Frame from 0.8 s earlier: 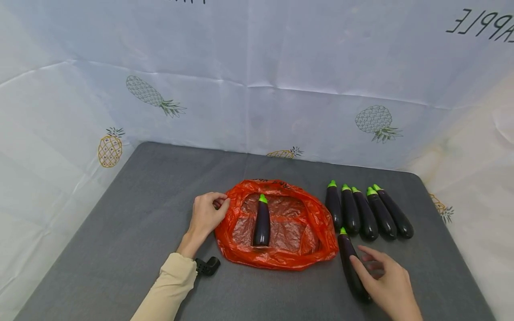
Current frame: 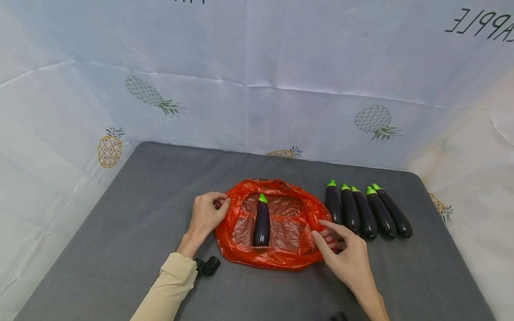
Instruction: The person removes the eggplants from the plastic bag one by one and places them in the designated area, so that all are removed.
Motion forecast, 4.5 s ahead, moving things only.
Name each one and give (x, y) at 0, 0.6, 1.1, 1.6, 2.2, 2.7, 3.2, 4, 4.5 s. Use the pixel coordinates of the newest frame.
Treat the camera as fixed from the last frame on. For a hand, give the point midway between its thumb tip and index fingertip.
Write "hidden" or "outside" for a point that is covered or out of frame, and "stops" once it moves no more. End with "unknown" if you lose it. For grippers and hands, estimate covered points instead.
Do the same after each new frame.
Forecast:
dark purple eggplant with green stem: (262, 223) (262, 223) (262, 223) (262, 223) (262, 222) (262, 221) (265, 219) (280, 214) (304, 218)
right hand: (317, 231) (288, 226) (275, 223) (267, 220) (263, 222) (263, 223) (266, 221) (282, 215) (307, 220)

